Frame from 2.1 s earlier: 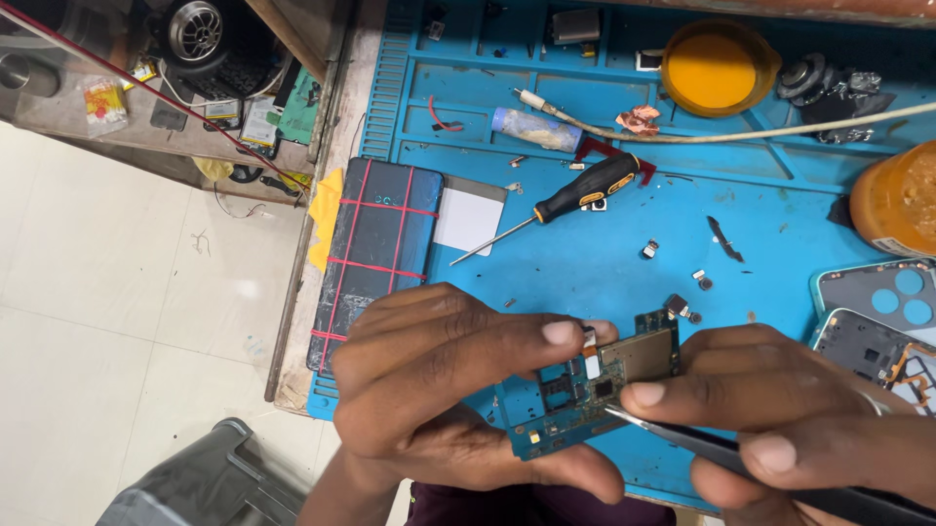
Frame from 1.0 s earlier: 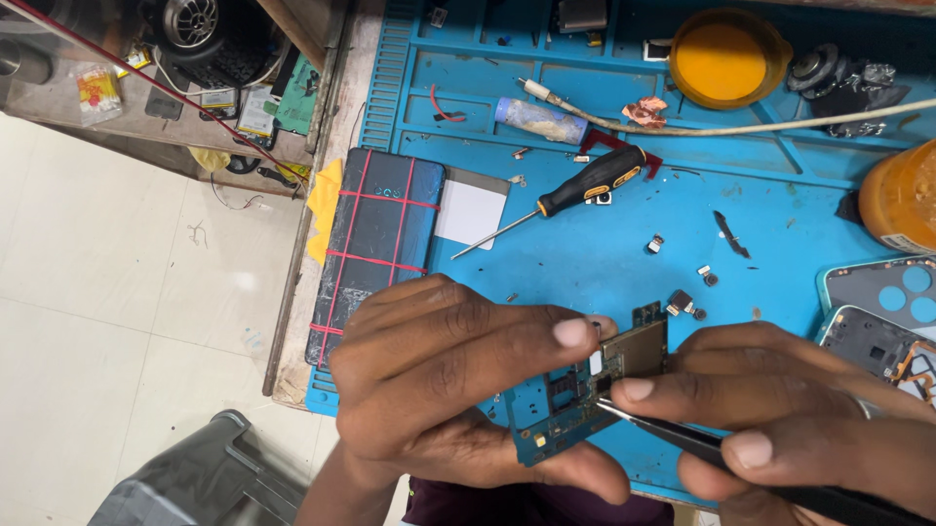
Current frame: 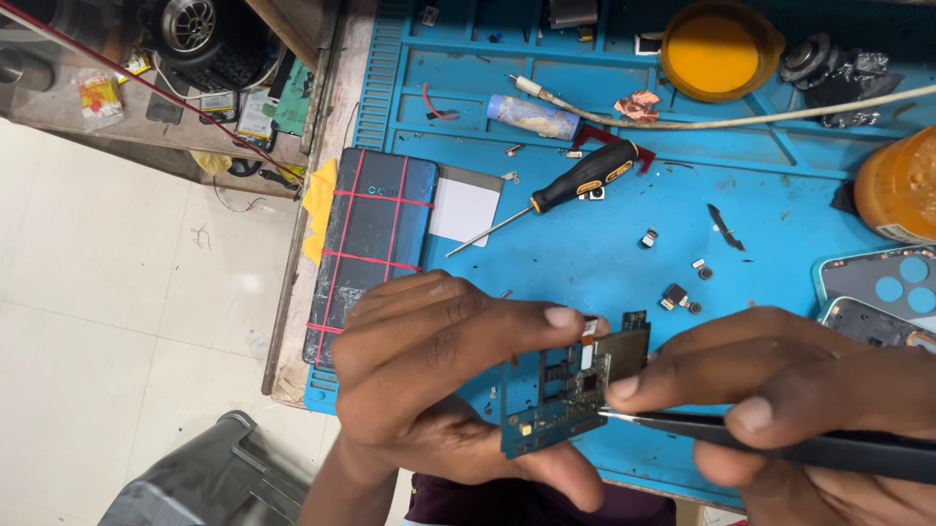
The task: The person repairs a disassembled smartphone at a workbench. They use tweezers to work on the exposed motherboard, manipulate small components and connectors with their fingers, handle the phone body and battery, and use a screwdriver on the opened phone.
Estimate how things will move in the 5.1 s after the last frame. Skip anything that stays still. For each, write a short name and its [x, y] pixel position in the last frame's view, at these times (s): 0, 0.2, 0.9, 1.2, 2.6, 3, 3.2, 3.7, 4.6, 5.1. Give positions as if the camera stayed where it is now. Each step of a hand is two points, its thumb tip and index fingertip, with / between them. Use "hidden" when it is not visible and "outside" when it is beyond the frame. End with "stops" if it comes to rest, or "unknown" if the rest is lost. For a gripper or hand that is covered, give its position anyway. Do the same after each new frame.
blue-green phone motherboard: [578, 384] [584, 367] [611, 361] [602, 345] [605, 335] [599, 336] [596, 327] [575, 332] [623, 372] [633, 365]
dark metal tweezers-like pointed tool: [782, 443] [791, 431] [790, 442] [747, 435] [872, 280] [862, 303] [857, 293] [842, 303] [929, 407] [934, 402]
left hand: [597, 506]/[557, 315] [594, 489]/[559, 303] [629, 473]/[589, 301] [625, 442]/[583, 295] [610, 441]/[561, 292] [608, 438]/[559, 297] [607, 431]/[558, 287] [587, 442]/[535, 293] [639, 485]/[561, 317] [651, 474]/[575, 310]
right hand: [717, 433]/[728, 392] [729, 431]/[750, 381] [749, 461]/[724, 404] [693, 450]/[681, 383] [899, 331]/[878, 300] [929, 362]/[835, 311] [900, 332]/[827, 269] [850, 364]/[827, 304] [912, 437]/[901, 379] [889, 418]/[888, 345]

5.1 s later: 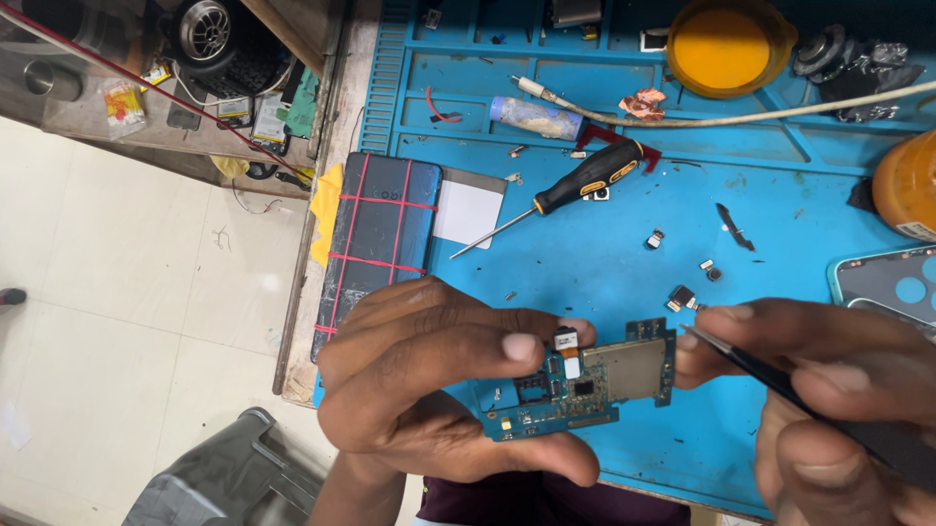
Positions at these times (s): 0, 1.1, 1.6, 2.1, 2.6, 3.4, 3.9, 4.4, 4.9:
blue-green phone motherboard: [582, 381] [373, 275] [453, 270] [464, 270] [497, 289] [503, 316] [500, 311] [500, 300] [494, 289]
dark metal tweezers-like pointed tool: [841, 416] [662, 381] [581, 394] [594, 379] [813, 393] [747, 430] [729, 433] [688, 423] [651, 350]
left hand: [590, 478]/[522, 337] [299, 247]/[370, 244] [481, 349]/[377, 258] [509, 330]/[389, 238] [528, 351]/[448, 259] [526, 404]/[462, 272] [532, 392]/[462, 271] [539, 394]/[471, 257] [527, 375]/[468, 239]
right hand: [805, 430]/[805, 365] [593, 319]/[608, 287] [549, 350]/[535, 311] [522, 344]/[526, 313] [648, 359]/[686, 327] [576, 363]/[619, 339] [568, 364]/[606, 341] [553, 346]/[585, 327] [570, 317]/[583, 280]

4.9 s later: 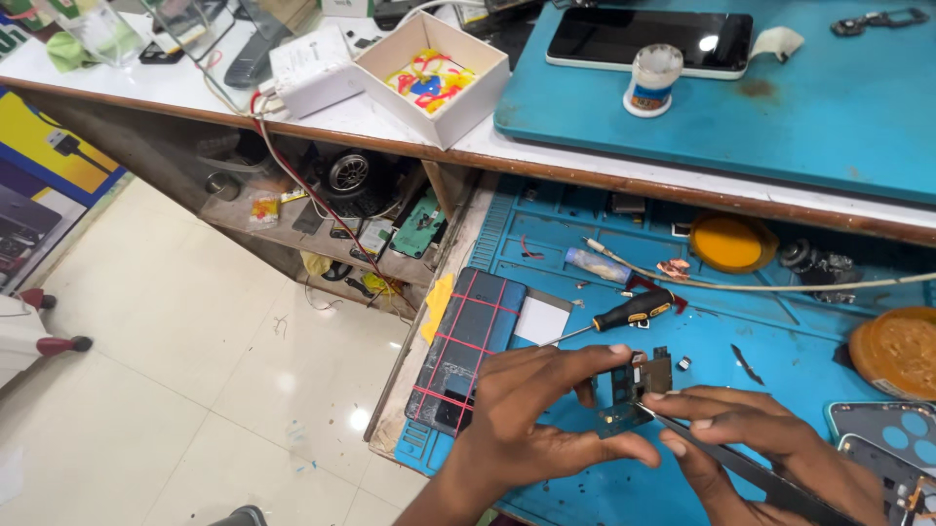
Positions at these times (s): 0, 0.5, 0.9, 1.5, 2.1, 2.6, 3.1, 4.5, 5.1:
blue-green phone motherboard: [632, 392] [629, 382] [626, 378] [474, 266] [628, 375] [590, 333] [739, 349] [662, 402] [661, 403]
dark metal tweezers-like pointed tool: [753, 472] [755, 462] [753, 449] [874, 428] [834, 499] [903, 442] hidden [869, 504] [858, 515]
left hand: [654, 468]/[617, 352] [649, 457]/[614, 337] [645, 445]/[611, 333] [461, 294]/[447, 249] [646, 449]/[608, 337] [592, 376]/[559, 286] [692, 352]/[715, 348] [681, 478]/[623, 361] [683, 477]/[623, 369]
right hand: [675, 435]/[691, 402] [678, 424]/[696, 393] [687, 419]/[709, 391] [760, 411]/[780, 400] [693, 432]/[739, 418] [769, 406]/[791, 394] [835, 441]/[859, 436] [714, 434]/[745, 433] [705, 446]/[744, 439]

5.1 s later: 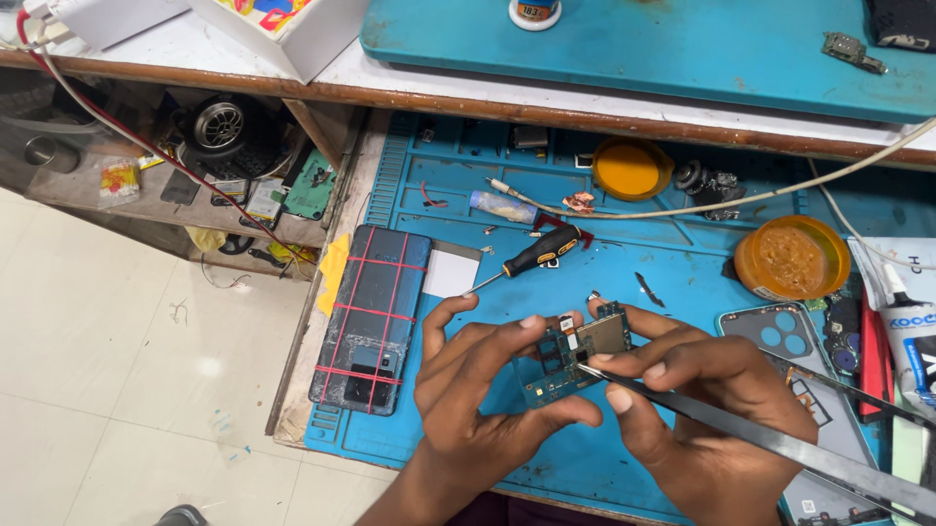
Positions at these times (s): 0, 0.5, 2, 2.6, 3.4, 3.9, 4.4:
blue-green phone motherboard: [573, 352] [573, 350] [567, 363] [565, 367] [561, 367] [560, 367] [557, 358]
dark metal tweezers-like pointed tool: [760, 435] [746, 449] [726, 440] [731, 440] [733, 427] stops
left hand: [599, 425]/[531, 324] [599, 417]/[534, 329] [594, 438]/[539, 326] [594, 444]/[540, 328] [589, 450]/[535, 325] [588, 448]/[535, 327] [582, 433]/[527, 320]
right hand: [619, 389]/[655, 376] [605, 386]/[645, 369] [604, 395]/[648, 377] [596, 403]/[635, 378] [601, 403]/[638, 374] [592, 401]/[640, 376] [592, 405]/[631, 376]

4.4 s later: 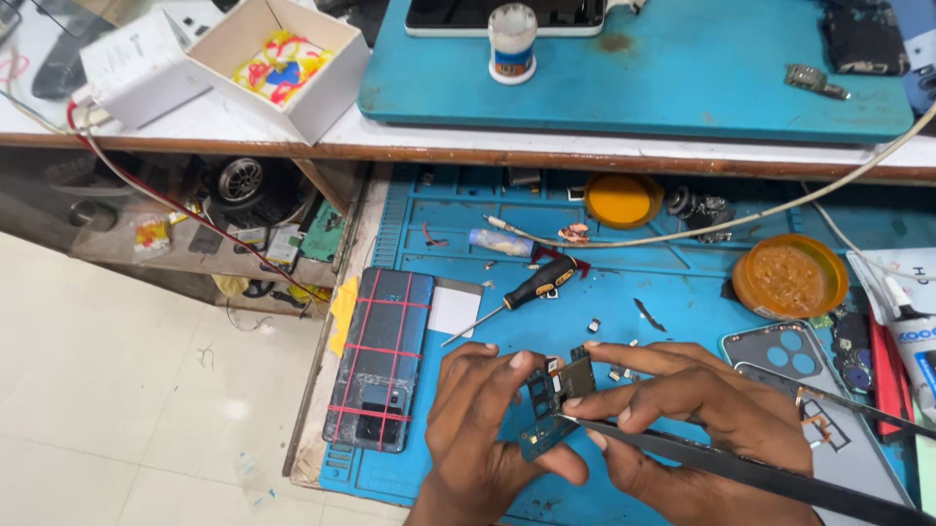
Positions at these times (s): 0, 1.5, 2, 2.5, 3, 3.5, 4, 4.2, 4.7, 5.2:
blue-green phone motherboard: [557, 397] [553, 399] [550, 398] [543, 401] [459, 396] [439, 384] [448, 393] [547, 395] [552, 374] [556, 373]
dark metal tweezers-like pointed tool: [739, 469] [791, 504] [815, 525] outside [629, 338] [613, 341] [604, 344] [552, 334] [512, 335] [512, 335]
left hand: [588, 477]/[524, 359] [580, 476]/[518, 356] [580, 476]/[513, 356] [576, 468]/[500, 350] [478, 438]/[405, 365] [425, 391]/[409, 319] [416, 355]/[459, 357] [576, 466]/[507, 382] [583, 436]/[515, 358] [589, 428]/[527, 357]
right hand: [597, 447]/[633, 414] [592, 443]/[624, 412] [587, 442]/[621, 414] [594, 429]/[632, 407] [562, 383]/[578, 354] [585, 408]/[583, 367] [585, 405]/[581, 360] [609, 408]/[601, 370] [615, 383]/[630, 329] [616, 360]/[628, 302]

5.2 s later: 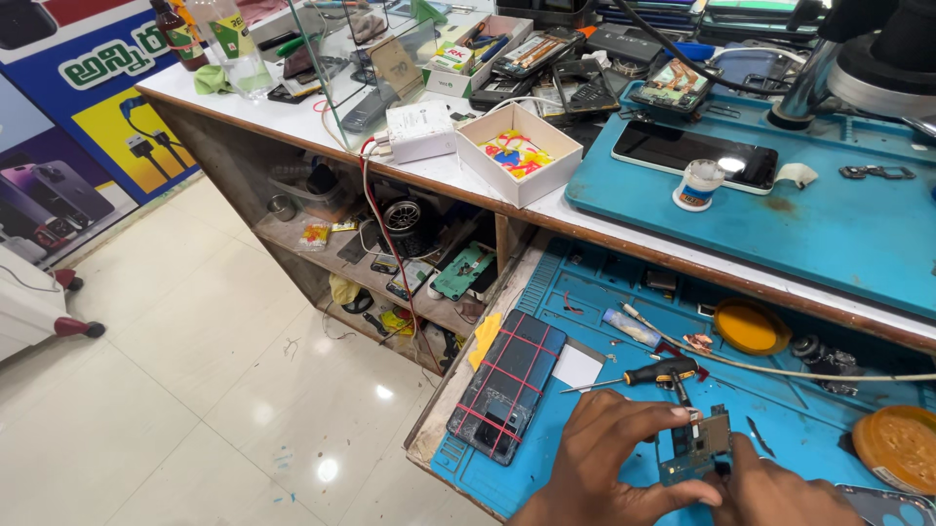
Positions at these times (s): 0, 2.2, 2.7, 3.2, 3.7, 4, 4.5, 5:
blue-green phone motherboard: [695, 444] hidden hidden hidden [668, 428] stops
left hand: [714, 504]/[671, 421] [118, 22]/[112, 36] [236, 76]/[226, 82] [292, 88]/[286, 91] [298, 86]/[300, 102] [290, 68]/[307, 84] [304, 69]/[328, 80] [334, 78]/[348, 94]

